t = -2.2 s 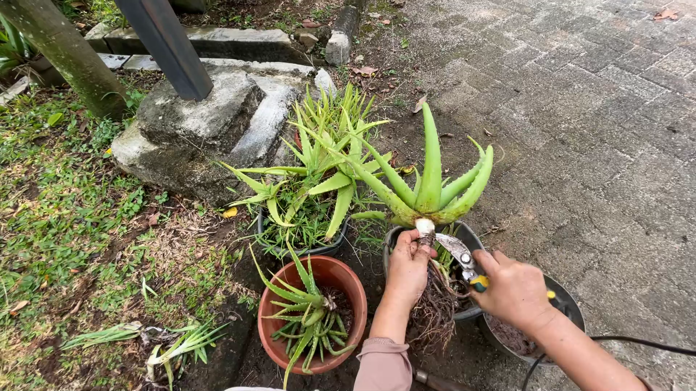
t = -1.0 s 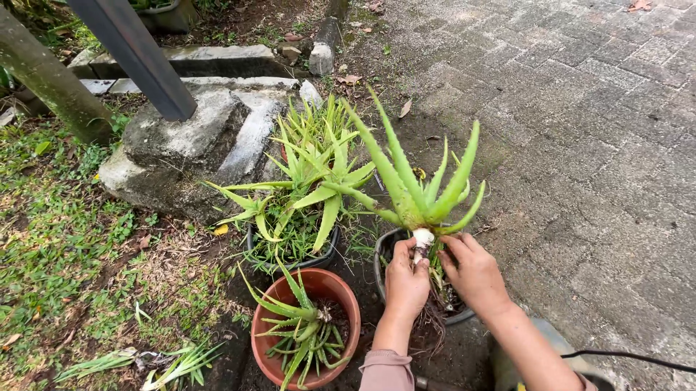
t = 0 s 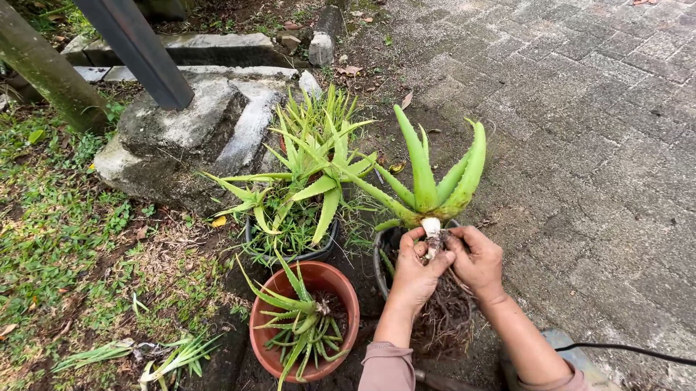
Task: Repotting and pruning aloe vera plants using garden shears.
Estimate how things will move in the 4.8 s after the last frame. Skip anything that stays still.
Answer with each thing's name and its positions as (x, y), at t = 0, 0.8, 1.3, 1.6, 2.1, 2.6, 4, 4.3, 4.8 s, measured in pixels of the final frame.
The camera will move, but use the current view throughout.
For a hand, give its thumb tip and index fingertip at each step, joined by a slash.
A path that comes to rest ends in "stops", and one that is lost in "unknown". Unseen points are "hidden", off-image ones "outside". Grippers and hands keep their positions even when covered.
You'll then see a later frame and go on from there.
large aloe vera plant with bare roots: (431, 209) (419, 202) (437, 204) (431, 201) (428, 198) (455, 204) (409, 219) (397, 220) (385, 215)
left hand: (449, 254)/(429, 230) (424, 243)/(413, 229) (434, 250)/(424, 231) (434, 244)/(429, 227) (434, 244)/(424, 223) (438, 256)/(430, 228) (412, 260)/(395, 251) (418, 262)/(395, 237) (399, 244)/(394, 241)
right hand: (451, 241)/(451, 237) (454, 246)/(446, 242) (441, 240)/(437, 236) (445, 233)/(441, 229) (444, 255)/(446, 253) (442, 240)/(437, 227) (412, 257)/(409, 244) (410, 257)/(405, 246) (435, 261)/(429, 237)

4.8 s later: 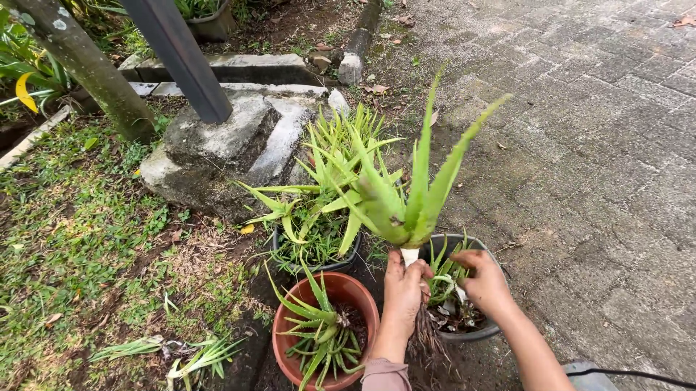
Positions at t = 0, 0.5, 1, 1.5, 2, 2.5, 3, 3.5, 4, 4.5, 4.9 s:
large aloe vera plant with bare roots: (408, 230) (406, 228) (406, 235) (416, 245) (410, 256) (404, 253) (410, 250) (425, 248) (420, 248) (409, 248) (406, 244)
round dark grey plastic pot: (585, 379) (585, 379) (585, 379) (585, 379) (585, 379) (585, 379) (585, 379) (585, 379) (585, 379) outside outside
long narrow aloe leaf: hidden (532, 283) (515, 316) (542, 255) (533, 278) (559, 323) (575, 316) (526, 277) (476, 267) (466, 266) (462, 257)
left hand: (421, 261)/(416, 257) (406, 251)/(412, 248) (405, 259)/(409, 258) (405, 248)/(424, 245) (426, 252)/(421, 254) (423, 253)/(421, 254) (432, 253)/(427, 254) (471, 301)/(458, 290) (455, 298)/(446, 289) (439, 292)/(436, 288) (433, 289)/(431, 286)
right hand: (457, 280)/(451, 254) (428, 257)/(446, 249) (429, 280)/(440, 284) (449, 255)/(460, 263) (443, 280)/(453, 289) (455, 309)/(467, 322) (480, 304)/(493, 320) (511, 261)/(499, 270) (476, 298)/(477, 280) outside outside

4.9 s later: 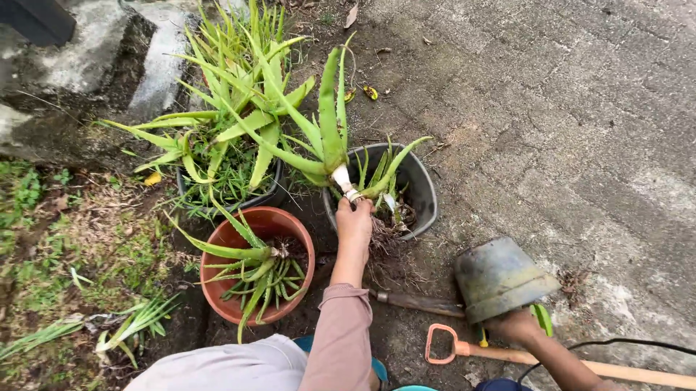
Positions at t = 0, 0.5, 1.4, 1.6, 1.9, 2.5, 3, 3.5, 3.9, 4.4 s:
large aloe vera plant with bare roots: (335, 161) (337, 163) (345, 161) (337, 155) (344, 150) (343, 138) (354, 118) (361, 120) (360, 118) (362, 114)
yellow and green garden shears: (483, 337) (483, 337) (483, 337) (483, 337) (539, 222) (522, 227) (485, 284) (478, 302) (486, 306) (491, 300)
round dark grey plastic pot: (502, 280) (501, 280) (510, 232) (502, 232) (512, 226) (489, 223) (510, 256) (522, 270) stops
long narrow aloe leaf: (394, 165) (396, 169) (410, 171) (406, 154) (414, 162) (409, 182) (403, 173) (398, 172) (400, 174) (404, 174)
left hand: (368, 202)/(366, 200) (366, 206)/(362, 199) (372, 208)/(366, 193) (368, 205)/(362, 188) (369, 202)/(363, 184) (357, 200)/(353, 181) (362, 190)/(351, 167) (366, 186)/(356, 164) (367, 183)/(357, 162) (371, 181)/(359, 160)
right hand: (491, 328)/(520, 310) (484, 287)/(487, 277) (482, 253)/(482, 241) (464, 253)/(478, 245) (535, 229)/(544, 223) (499, 231)/(500, 223) (488, 263)/(494, 246) (473, 278)/(516, 271) (483, 299)/(489, 303) (492, 263)/(493, 262)

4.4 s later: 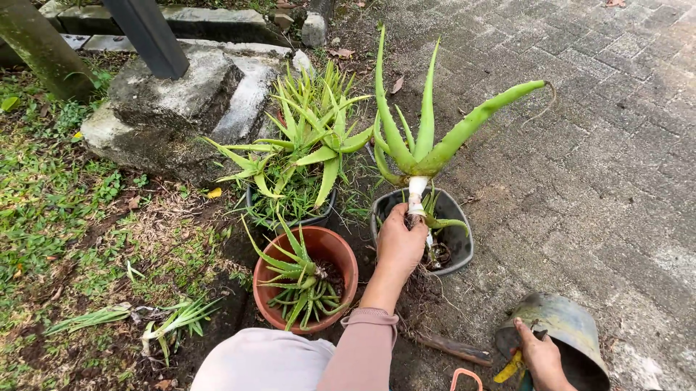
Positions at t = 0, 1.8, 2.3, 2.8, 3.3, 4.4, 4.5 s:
large aloe vera plant with bare roots: (418, 167) (416, 171) (417, 172) (418, 167) (421, 172) (388, 171) (386, 169)
yellow and green garden shears: (520, 361) (504, 308) (600, 328) (582, 312) (546, 275) (518, 250) (510, 261)
round dark grey plastic pot: (555, 339) (529, 301) (532, 317) (547, 259) (535, 269) stops
long narrow aloe leaf: (449, 223) hidden hidden hidden hidden (436, 214) (433, 209)
left hand: (420, 225)/(408, 206) (421, 227)/(408, 211) (424, 227)/(410, 209) (425, 224)/(410, 207) (427, 226)/(410, 206) (403, 206)/(400, 201) (398, 205)/(399, 201)
right hand: (517, 326)/(517, 325) (488, 311)/(484, 308) (531, 317)/(551, 302) (587, 278)/(585, 286) (561, 251)/(548, 251) (537, 200)/(494, 218) (524, 213)/(479, 233)

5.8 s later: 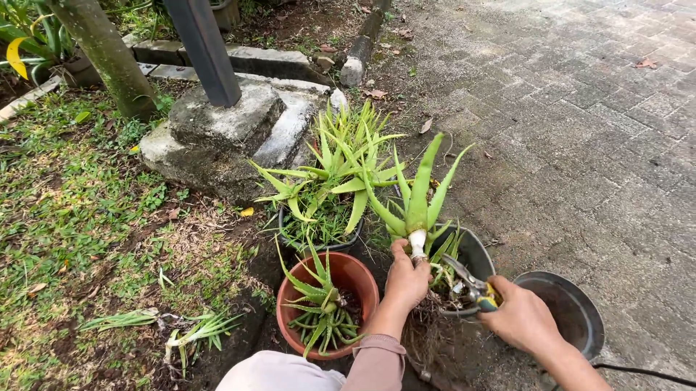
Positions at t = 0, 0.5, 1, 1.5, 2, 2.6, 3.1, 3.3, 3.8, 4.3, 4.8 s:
large aloe vera plant with bare roots: (416, 225) (421, 226) (425, 217) (429, 197) (442, 222) (461, 236) (434, 242) (429, 248) (425, 243) stops
yellow and green garden shears: (476, 287) (472, 273) (485, 268) (467, 256) (487, 258) (498, 287) (481, 283) (474, 289) (488, 289) (474, 287) (476, 291)
left hand: (424, 263)/(399, 240) (422, 267)/(411, 247) (430, 259)/(419, 244) (425, 242)/(432, 223) (441, 250)/(449, 243) (461, 272)/(460, 261) (453, 284)/(453, 272) (448, 290)/(449, 278) (433, 279)/(432, 273) (429, 281)/(428, 274) (427, 281)/(428, 280)
right hand: (484, 312)/(489, 282) (495, 294)/(483, 259) (491, 292)/(500, 268) (462, 271)/(447, 250) (476, 266)/(472, 249) (483, 306)/(481, 286) (467, 304)/(475, 275) (461, 308)/(466, 280) (504, 311)/(493, 269) (492, 287)/(483, 268) (486, 305)/(488, 287)

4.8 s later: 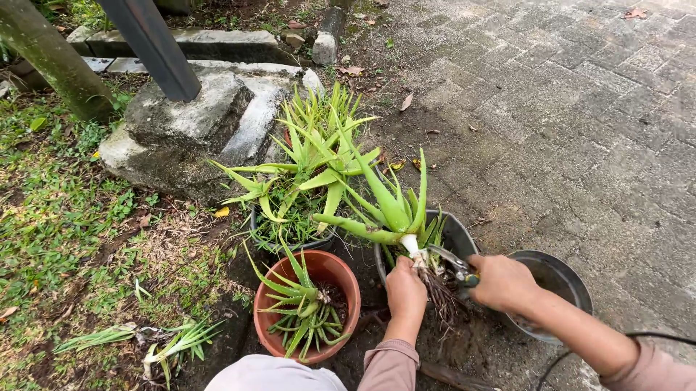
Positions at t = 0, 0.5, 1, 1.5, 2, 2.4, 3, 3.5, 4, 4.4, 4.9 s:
large aloe vera plant with bare roots: (406, 231) (421, 218) (480, 178) (448, 212) (434, 235) (436, 247) (429, 261) (438, 242) (431, 235) (451, 208) (442, 217)
yellow and green garden shears: (463, 274) (480, 269) (543, 250) (491, 275) (480, 290) (484, 270) (479, 350) stops
thick curved aloe leaf: hidden hidden hidden hidden hidden hidden hidden (420, 224) (401, 237) (407, 235) (389, 258)
left hand: (412, 268)/(414, 266) (406, 260)/(404, 258) (446, 289)/(450, 269) (415, 216)/(418, 214) (428, 230)/(416, 218) (427, 234)/(418, 227) (424, 253)/(405, 241) (445, 238)/(431, 234) (422, 233)/(419, 231) (422, 237)/(422, 247) (423, 253)/(394, 263)
right hand: (474, 288)/(475, 268) (460, 280)/(457, 265) (533, 264)/(511, 243) (487, 341)/(459, 314) (473, 298)/(456, 298) (474, 266)/(466, 259) (466, 361)/(486, 329) (462, 220)/(470, 225) (444, 202)/(449, 205) (463, 181)/(466, 184) (461, 185)/(469, 188)

